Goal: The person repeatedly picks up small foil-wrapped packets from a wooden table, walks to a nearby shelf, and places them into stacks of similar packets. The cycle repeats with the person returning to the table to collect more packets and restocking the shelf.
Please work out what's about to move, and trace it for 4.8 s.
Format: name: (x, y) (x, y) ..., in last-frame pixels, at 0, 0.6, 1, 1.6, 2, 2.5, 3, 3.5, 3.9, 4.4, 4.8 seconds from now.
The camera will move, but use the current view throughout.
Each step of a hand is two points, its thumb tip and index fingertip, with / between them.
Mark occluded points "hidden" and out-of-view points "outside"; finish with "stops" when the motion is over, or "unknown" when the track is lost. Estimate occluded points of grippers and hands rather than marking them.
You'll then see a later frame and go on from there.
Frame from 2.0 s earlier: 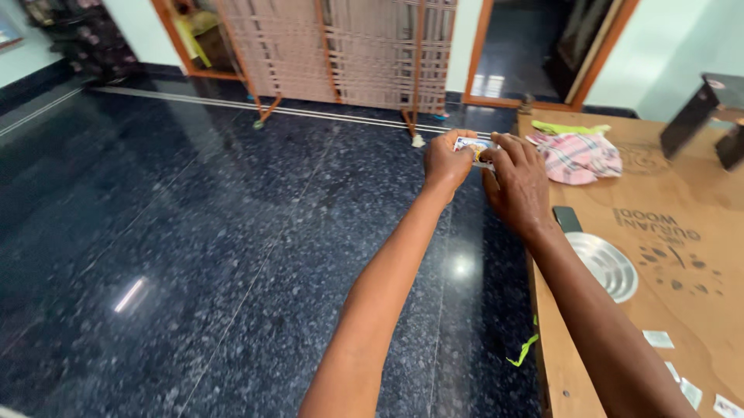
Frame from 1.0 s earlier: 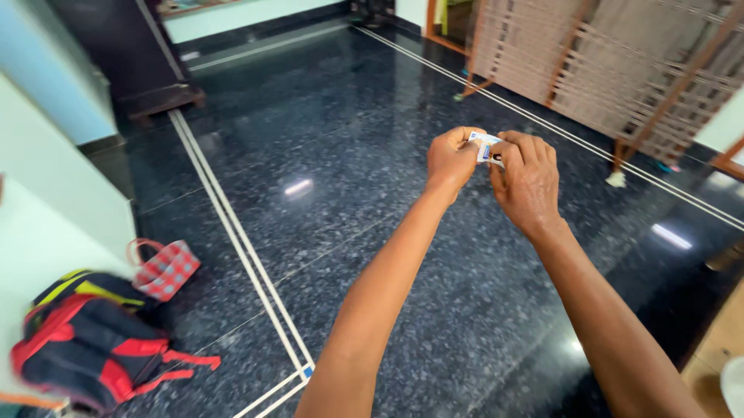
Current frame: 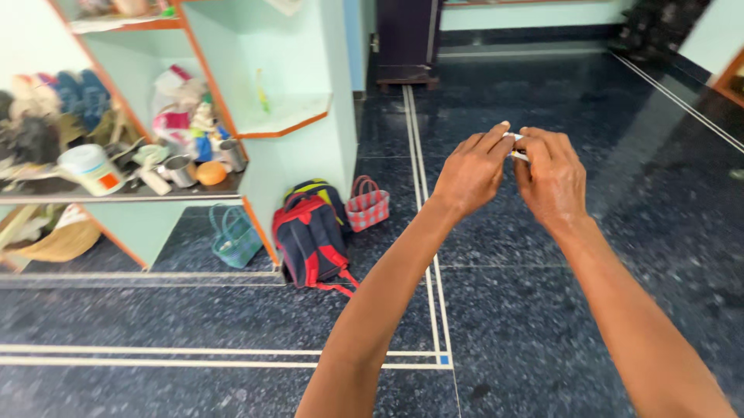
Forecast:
small foil sachets: (515, 145) (400, 100) (368, 87) (327, 56) (292, 36) (270, 9) outside outside outside hidden hidden
left hand: (498, 163)/(510, 137) (393, 112)/(396, 92) (363, 92)/(363, 79) (328, 67)/(322, 52) (294, 48)/(286, 36) (271, 21)/(266, 11) outside outside outside outside outside
right hand: (521, 159)/(520, 144) (410, 104)/(404, 96) (376, 88)/(370, 79) (334, 62)/(326, 52) (299, 41)/(293, 31) (279, 13)/(272, 6) outside outside outside outside outside

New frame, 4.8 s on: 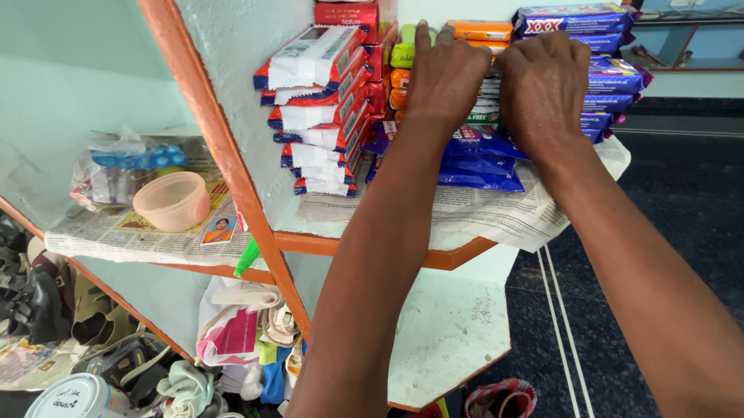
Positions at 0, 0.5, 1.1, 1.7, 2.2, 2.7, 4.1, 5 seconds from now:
left hand: (472, 65)/(477, 66) (474, 54)/(478, 52) (471, 55)/(482, 54) (467, 54)/(480, 48) (496, 91)/(509, 89) outside unknown
right hand: (521, 73)/(505, 67) (520, 69)/(505, 60) (514, 62)/(504, 54) (536, 253)/(523, 241) outside unknown

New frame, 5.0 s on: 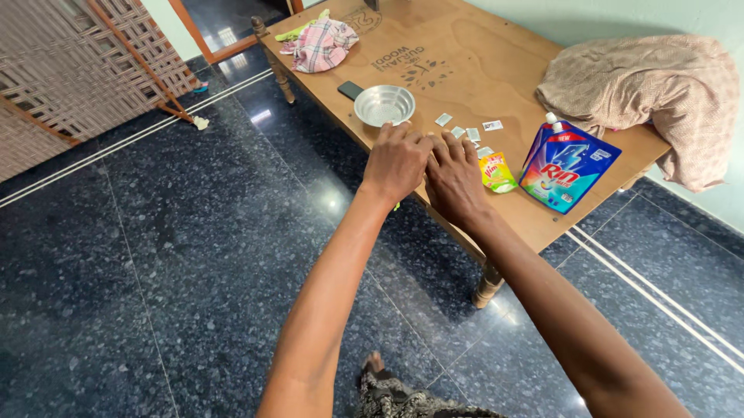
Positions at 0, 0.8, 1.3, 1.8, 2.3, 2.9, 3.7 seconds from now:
left hand: (422, 153)/(426, 144) (426, 101)/(436, 86) (433, 98)/(444, 78) (454, 97)/(464, 80) (461, 128)/(469, 115) (444, 151)/(448, 143) (442, 165)/(448, 159)
right hand: (429, 174)/(424, 145) (437, 116)/(441, 91) (446, 106)/(449, 80) (471, 103)/(471, 82) (482, 126)/(482, 109) (461, 151)/(462, 139) (452, 154)/(451, 143)

